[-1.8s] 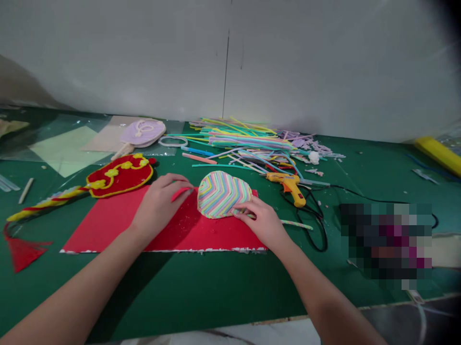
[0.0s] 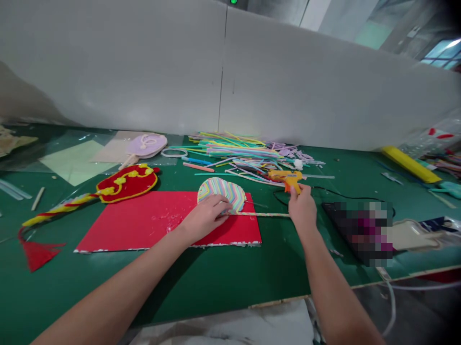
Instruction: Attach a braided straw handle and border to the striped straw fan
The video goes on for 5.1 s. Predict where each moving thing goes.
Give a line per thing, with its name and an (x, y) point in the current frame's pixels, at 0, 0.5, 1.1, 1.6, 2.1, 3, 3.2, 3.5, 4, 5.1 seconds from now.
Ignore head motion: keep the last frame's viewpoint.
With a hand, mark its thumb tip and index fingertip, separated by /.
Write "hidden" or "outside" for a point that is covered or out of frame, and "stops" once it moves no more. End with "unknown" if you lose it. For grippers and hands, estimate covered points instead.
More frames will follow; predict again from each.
pastel striped straw fan: (222, 193) (222, 190) (222, 187) (220, 185) (219, 184) stops
yellow hot glue gun: (290, 179) (276, 181) (275, 182) (265, 188) stops
braided pastel straw strip: (263, 215) (260, 213) (260, 208) (254, 203) (253, 206) (248, 197) stops
left hand: (228, 214)/(232, 211) (228, 213)/(232, 203) (223, 207)/(233, 198) (226, 203)/(231, 197) (225, 200)/(229, 194) (227, 195)/(229, 189) (227, 195)/(229, 189) (227, 193)/(229, 188) (226, 192)/(228, 187) (225, 189)/(227, 185)
right hand: (293, 189)/(295, 188) (274, 194)/(280, 187) (278, 197)/(277, 191) (272, 203)/(271, 196) (271, 204)/(270, 199) (259, 202)/(270, 195) (260, 202)/(271, 196) stops

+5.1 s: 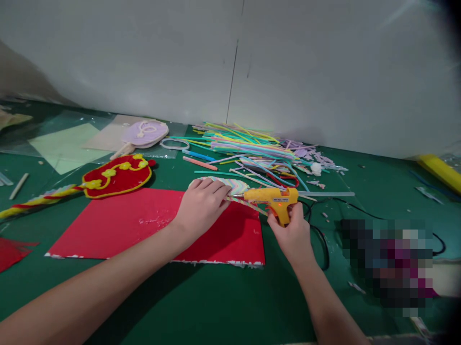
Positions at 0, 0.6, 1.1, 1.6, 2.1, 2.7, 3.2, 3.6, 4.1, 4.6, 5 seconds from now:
pastel striped straw fan: (220, 185) (221, 185) (220, 183) (221, 183) (221, 182) (222, 183) (217, 190) (219, 197) stops
yellow hot glue gun: (276, 198) (277, 198) (279, 197) (282, 197) (283, 196) (283, 197) (280, 211) (275, 227) (274, 230) (273, 226) (273, 221)
braided pastel straw strip: (253, 206) (254, 206) (255, 203) (256, 203) (257, 203) (257, 205) (253, 221) (251, 236) (252, 239) (254, 237) (252, 232)
left hand: (227, 196)/(230, 190) (227, 196)/(229, 190) (225, 196)/(228, 189) (226, 194)/(227, 187) (226, 194)/(228, 187) (226, 195)/(227, 187) (223, 209)/(227, 200) (218, 229)/(228, 213) (218, 225)/(227, 215) stops
right hand: (271, 214)/(282, 212) (273, 214)/(283, 212) (276, 213)/(285, 213) (277, 212)/(289, 213) (278, 212)/(288, 210) (276, 211)/(288, 209) (272, 226)/(285, 221) (269, 242)/(281, 236) (268, 247)/(280, 241) (267, 242)/(279, 236) (267, 237)/(280, 232)

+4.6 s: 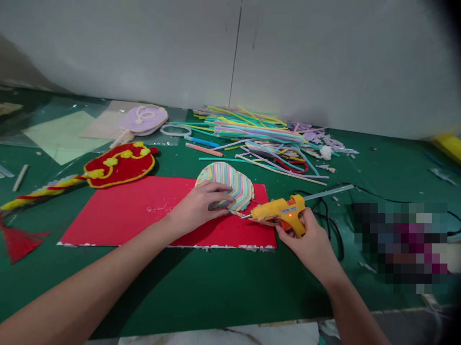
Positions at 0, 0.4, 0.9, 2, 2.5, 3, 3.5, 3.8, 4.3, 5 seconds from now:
yellow hot glue gun: (284, 210) (283, 206) (303, 196) (306, 187) (306, 187) (306, 187) (306, 187) (302, 186) (317, 178) (284, 215)
braided pastel straw strip: (264, 221) (261, 217) (264, 217) (254, 215) (254, 213) (261, 212) (265, 219) stops
right hand: (277, 226)/(289, 220) (277, 222)/(290, 216) (289, 211)/(305, 211) (241, 212)/(239, 206) (242, 212)/(240, 208) (249, 210)/(248, 211) (326, 192)/(323, 193) (309, 193)/(313, 195) (307, 196)/(322, 185) (286, 235)/(292, 220)

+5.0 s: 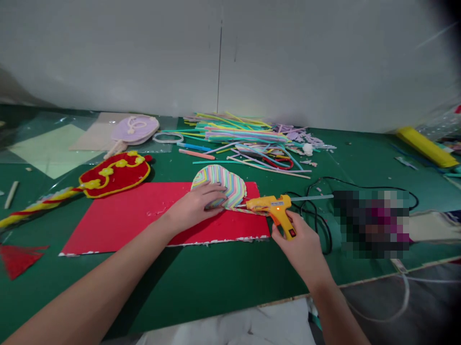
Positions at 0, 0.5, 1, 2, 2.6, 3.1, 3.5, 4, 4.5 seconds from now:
left hand: (222, 208)/(228, 201) (222, 206)/(233, 201) (222, 207)/(237, 205) stops

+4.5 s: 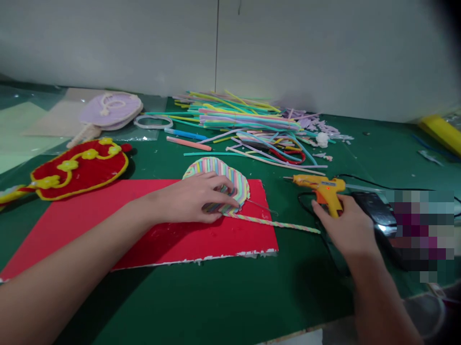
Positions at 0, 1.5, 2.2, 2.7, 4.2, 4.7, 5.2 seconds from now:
pastel striped straw fan: (218, 177) (217, 178) (218, 179) (217, 179) (217, 186) (217, 187) (221, 190)
braided pastel straw strip: (272, 223) (255, 204) (254, 204) (254, 204) (255, 212) (253, 212) (249, 222)
left hand: (218, 211)/(237, 210) (217, 211)/(237, 208) (218, 213)/(232, 203) (213, 214)/(228, 206) (209, 212)/(206, 205) stops

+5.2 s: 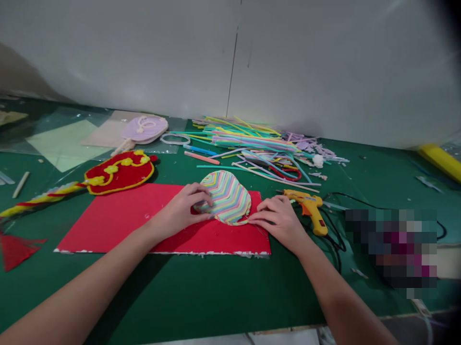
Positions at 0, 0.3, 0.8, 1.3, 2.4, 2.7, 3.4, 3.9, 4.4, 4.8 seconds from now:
left hand: (212, 214)/(212, 208) (211, 214)/(211, 209) (213, 215)/(212, 209) (215, 214)/(217, 207) (194, 179)/(197, 182) (199, 183)/(205, 182) (209, 187)/(211, 176) (212, 186)/(212, 172) (201, 190)/(205, 186) (219, 218)/(224, 215)
right hand: (253, 219)/(248, 219) (252, 220)/(248, 222) (251, 221)/(246, 223) (247, 223)/(245, 226) (243, 222)/(242, 222) (240, 223)/(240, 223) (237, 226)/(237, 224) stops

